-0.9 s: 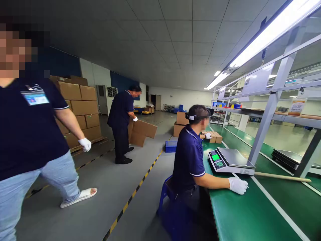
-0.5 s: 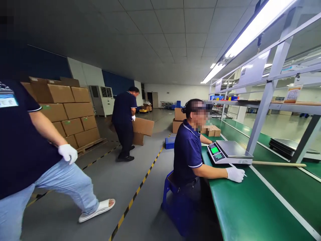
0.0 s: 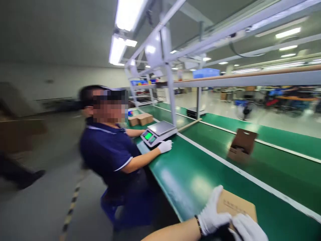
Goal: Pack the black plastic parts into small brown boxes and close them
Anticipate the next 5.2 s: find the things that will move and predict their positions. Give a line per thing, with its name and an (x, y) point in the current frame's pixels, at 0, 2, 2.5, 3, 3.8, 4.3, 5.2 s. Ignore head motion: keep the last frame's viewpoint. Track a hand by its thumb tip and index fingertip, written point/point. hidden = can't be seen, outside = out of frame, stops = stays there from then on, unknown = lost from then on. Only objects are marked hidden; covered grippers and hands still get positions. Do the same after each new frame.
small brown cardboard box: (237, 210) (160, 124) (160, 124) (160, 124) (160, 124) (160, 124) hidden
small brown cardboard box: (242, 147) (247, 195) (255, 214) (255, 218) (276, 205) (269, 206) (246, 194)
black plastic ring bracket: hidden hidden (235, 216) (241, 223) hidden hidden hidden
left hand: (230, 215)/(222, 189) (228, 225)/(218, 187) (224, 213)/(218, 190) unknown

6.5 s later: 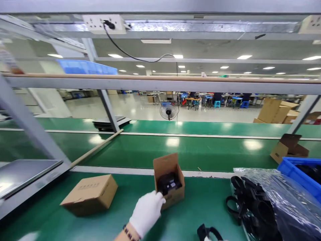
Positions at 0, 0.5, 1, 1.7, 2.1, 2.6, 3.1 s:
small brown cardboard box: (170, 183) (161, 213) outside outside outside outside outside
black plastic ring bracket: hidden (169, 227) outside hidden hidden hidden hidden

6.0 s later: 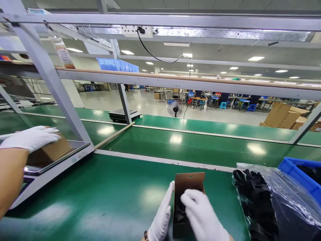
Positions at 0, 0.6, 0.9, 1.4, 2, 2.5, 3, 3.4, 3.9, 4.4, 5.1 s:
small brown cardboard box: (189, 204) (194, 203) (193, 195) (193, 198) (193, 196) (191, 191) hidden hidden hidden hidden hidden
black plastic ring bracket: hidden hidden hidden hidden hidden hidden hidden (246, 197) (200, 190) stops
black plastic ring bracket: hidden hidden hidden hidden hidden hidden hidden hidden (232, 190) (232, 190) (219, 181)
left hand: (170, 202)/(173, 183) outside/(188, 199) (184, 222)/(186, 197) (181, 211)/(175, 187) (180, 210)/(177, 189) (183, 203)/(188, 191) (174, 184)/(173, 173) (192, 193)/(191, 187) (184, 184)/(187, 179) (191, 192)/(193, 189) (193, 190)/(194, 187)
right hand: (192, 206)/(184, 200) (198, 237)/(199, 201) (200, 219)/(198, 203) (197, 221)/(193, 219) (194, 218)/(190, 210) (192, 207)/(196, 190) (262, 218)/(278, 210) (254, 218)/(256, 197) (189, 197)/(193, 187) (247, 215)/(247, 207) (221, 190)/(218, 186)

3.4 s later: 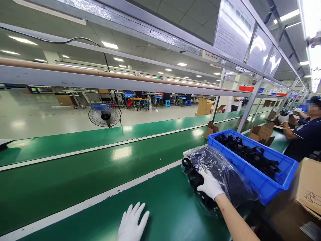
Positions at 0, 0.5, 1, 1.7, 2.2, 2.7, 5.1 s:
small brown cardboard box: (211, 131) (211, 131) (211, 131) (211, 131) (211, 131) (211, 131) (154, 152)
black plastic ring bracket: (195, 178) (155, 203) (155, 202) (154, 202) (159, 211) hidden hidden
black plastic ring bracket: hidden (182, 182) (182, 182) (171, 180) (171, 184) (168, 187) (167, 187)
left hand: (145, 215)/(144, 207) (132, 212)/(137, 202) (143, 215)/(147, 207) (144, 211)/(147, 205) (153, 213)/(149, 229) unknown
right hand: (200, 193)/(199, 175) (137, 229)/(141, 211) (196, 194)/(195, 187) (174, 188)/(171, 186) (170, 190)/(165, 189) (166, 194)/(165, 184) (166, 195)/(163, 189)

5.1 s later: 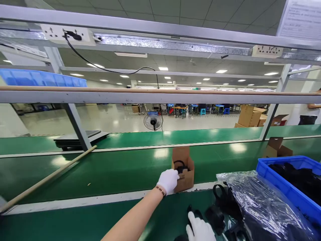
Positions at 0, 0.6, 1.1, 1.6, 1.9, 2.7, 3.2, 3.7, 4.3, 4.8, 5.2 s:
small brown cardboard box: (183, 171) hidden hidden hidden outside outside outside hidden outside outside outside
black plastic ring bracket: (195, 215) (143, 237) (131, 240) outside hidden hidden hidden hidden hidden hidden hidden
black plastic ring bracket: (215, 218) (215, 218) (215, 218) (215, 218) (215, 218) (215, 218) (215, 218) (215, 218) (215, 218) (215, 218) outside
left hand: (178, 177)/(175, 177) outside/(111, 235) outside/(120, 228) outside/(118, 230) outside/(120, 227) outside outside/(116, 237) outside/(121, 235) outside/(123, 235) outside/(119, 237) outside/(158, 235)
right hand: (192, 225)/(189, 214) outside outside outside/(141, 227) (148, 240)/(162, 207) outside outside outside outside outside (167, 240)/outside

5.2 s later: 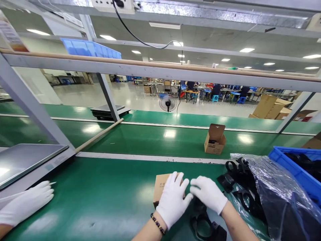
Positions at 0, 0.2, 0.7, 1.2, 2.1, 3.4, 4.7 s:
small brown cardboard box: (165, 189) (149, 181) (119, 164) stops
small brown cardboard box: (215, 141) (215, 141) (215, 141) (203, 142) (164, 192) (171, 195) (175, 184)
black plastic ring bracket: (199, 205) (199, 199) (210, 177) (213, 175) hidden hidden hidden
left hand: (186, 193)/(188, 182) (162, 180)/(164, 174) (189, 153)/(190, 147) (184, 154)/(183, 158) (162, 190)/(159, 175) (175, 204)/(176, 180) (176, 188)/(178, 177)
right hand: (194, 186)/(192, 188) (205, 195)/(197, 194) (206, 186)/(204, 181) (213, 181)/(213, 173) (174, 190)/(169, 188) (187, 201)/(182, 190) (188, 181)/(184, 173)

